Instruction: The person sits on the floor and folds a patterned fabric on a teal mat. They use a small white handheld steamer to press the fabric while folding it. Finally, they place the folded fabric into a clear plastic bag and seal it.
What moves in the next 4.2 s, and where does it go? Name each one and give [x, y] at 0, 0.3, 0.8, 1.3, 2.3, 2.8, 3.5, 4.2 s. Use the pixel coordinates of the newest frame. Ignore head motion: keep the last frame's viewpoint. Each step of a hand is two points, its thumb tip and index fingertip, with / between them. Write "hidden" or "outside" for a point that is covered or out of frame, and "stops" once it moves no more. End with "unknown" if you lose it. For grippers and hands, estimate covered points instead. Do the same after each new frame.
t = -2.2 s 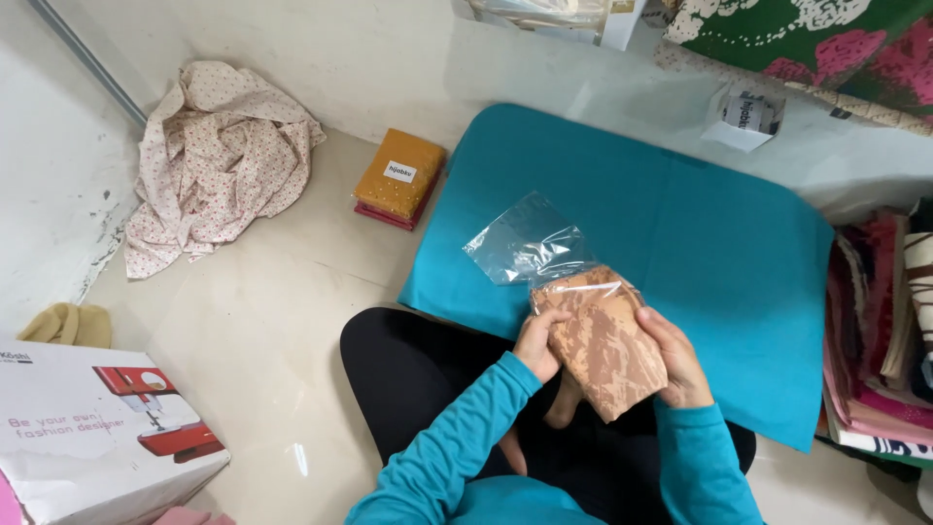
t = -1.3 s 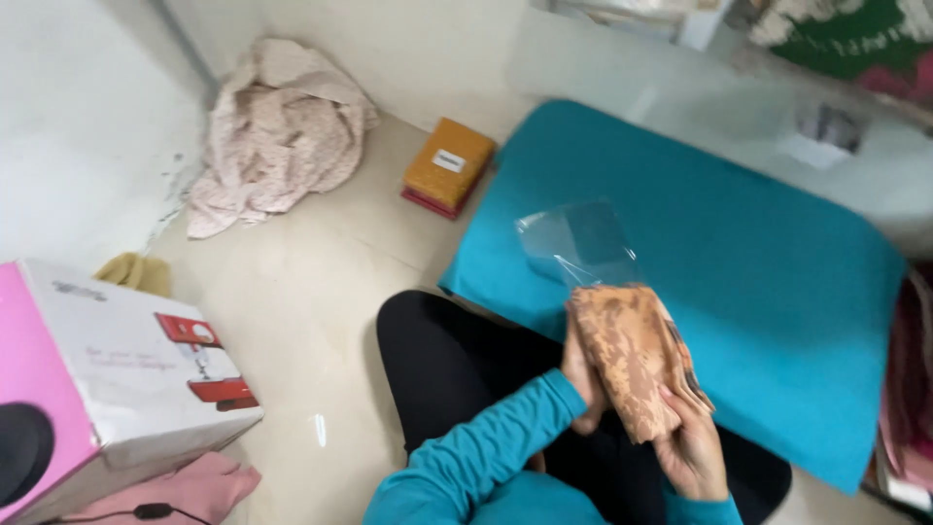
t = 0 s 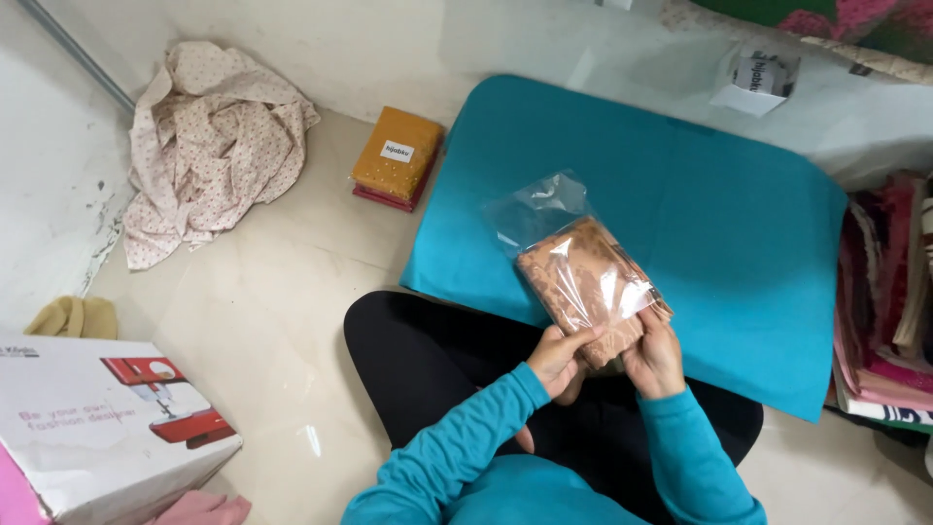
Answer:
folded brown patterned fabric: [590, 289] [587, 280] [569, 271] [546, 242] [538, 237] [535, 233] [532, 226] [522, 225]
clear plastic bag: [573, 267] [570, 253] [554, 247] [552, 254] [544, 246] [542, 241] [539, 238] [533, 238]
left hand: [605, 326]/[597, 325] [608, 341]/[596, 328] [578, 340]/[571, 349] [583, 364]/[569, 369] [574, 301]/[574, 289] [578, 291]/[581, 287] [575, 303]/[578, 297] [576, 301]/[587, 288]
right hand: [648, 299]/[632, 293] [622, 310]/[621, 311] [599, 300]/[594, 294] [578, 262]/[572, 261] [575, 294]/[574, 282] [570, 276]/[570, 278] [572, 258]/[567, 277] [524, 284]/[508, 250]

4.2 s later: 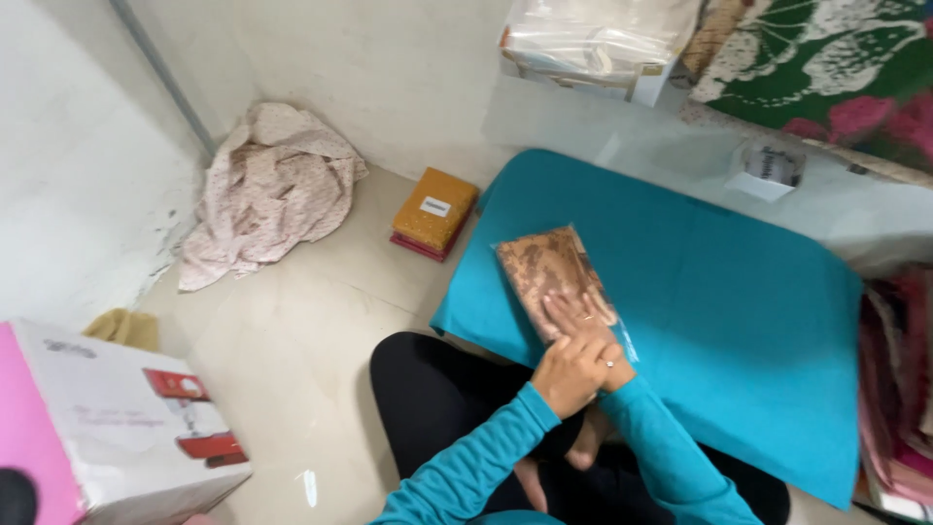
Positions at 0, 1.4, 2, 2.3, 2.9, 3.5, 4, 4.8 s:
folded brown patterned fabric: [555, 284] [562, 292] [561, 293] [564, 294] [545, 283] [564, 318] [555, 325] [563, 314]
clear plastic bag: [564, 298] [571, 312] [573, 320] [573, 313] [561, 302] [587, 323] [587, 332] [594, 323]
left hand: [602, 363]/[614, 351] [562, 279]/[554, 250] [562, 300]/[554, 265] [537, 383]/[570, 347] [568, 299]/[571, 305] [600, 313]/[584, 274] [578, 329]/[565, 279] [607, 337]/[585, 287]
right hand: [552, 341]/[539, 306] [549, 295]/[552, 258] [565, 354]/[559, 314] [564, 360]/[556, 339] [579, 379]/[575, 302] [644, 337]/[643, 317] [690, 337]/[672, 334] [743, 322]/[739, 313]

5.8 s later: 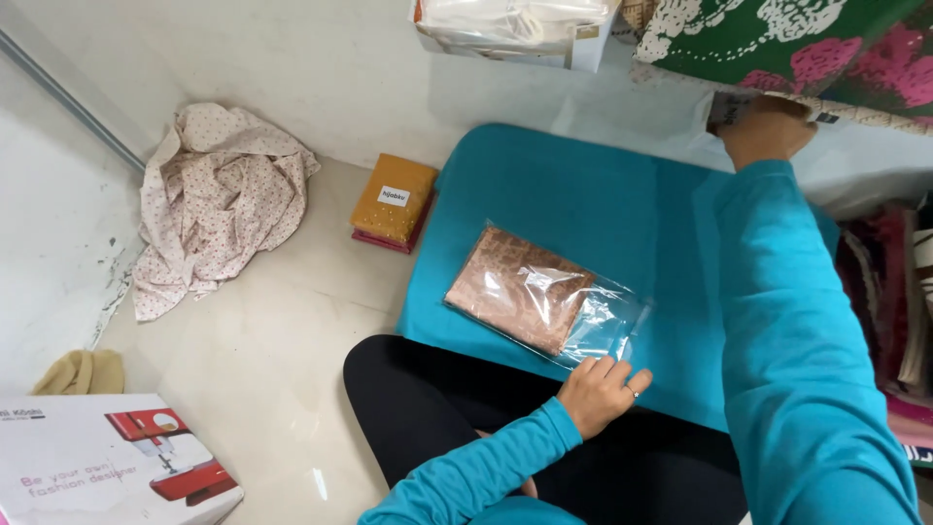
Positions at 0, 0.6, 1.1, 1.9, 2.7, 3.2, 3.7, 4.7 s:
clear plastic bag: [545, 300] [545, 297] [542, 301] [531, 313] stops
white hijabku label card: hidden hidden hidden [633, 357] [567, 310] [524, 310] [522, 306] [510, 297]
left hand: [627, 376]/[641, 370] [630, 383]/[634, 380] [619, 378]/[621, 368] [622, 354]/[616, 341] [627, 377]/[625, 363] [617, 385]/[627, 358] [614, 382]/[626, 355] [615, 392]/[630, 363]
right hand: [722, 122]/[764, 112] [730, 110]/[756, 98] [728, 106]/[742, 107] [637, 345]/[637, 349] [572, 304]/[581, 297] [552, 324]/[538, 301] [582, 345]/[570, 324] [537, 349]/[528, 299]

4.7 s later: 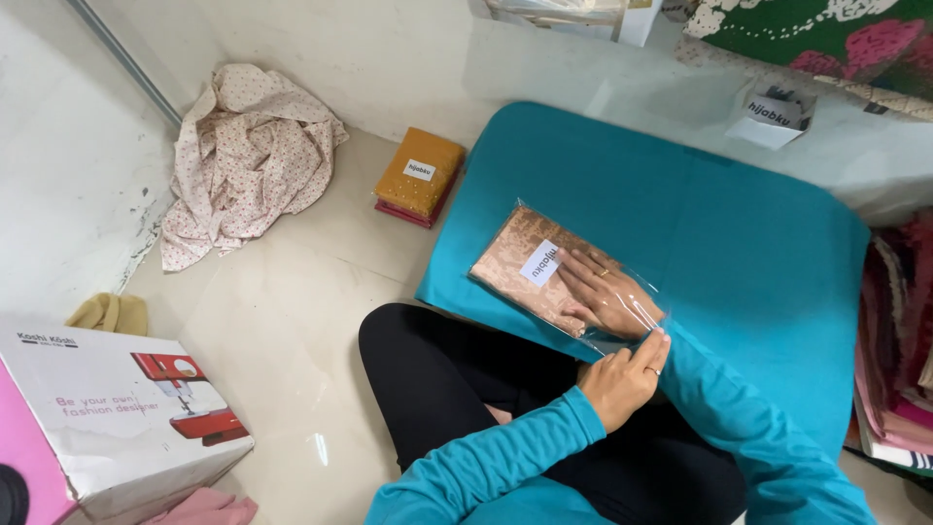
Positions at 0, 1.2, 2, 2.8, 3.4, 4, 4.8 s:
folded brown patterned fabric: [539, 270] [540, 271] [618, 249] [620, 260] [615, 233] [560, 271] [560, 271]
clear plastic bag: [567, 284] [572, 288] [618, 275] [626, 245] [645, 213] [579, 284] [576, 284]
white hijabku label card: [542, 262] [534, 255] hidden hidden hidden [524, 258] [524, 258]
left hand: [642, 361]/[660, 333] [618, 291]/[610, 267] [586, 272]/[575, 269] [595, 191]/[598, 195] [639, 175]/[636, 174] [657, 341]/[661, 322] [661, 347]/[671, 343]
right hand: [565, 315]/[560, 266] [641, 387]/[624, 404] [657, 290]/[648, 276] [696, 259]/[683, 256] [701, 259]/[710, 212] [680, 340]/[674, 340] [633, 365]/[638, 338]

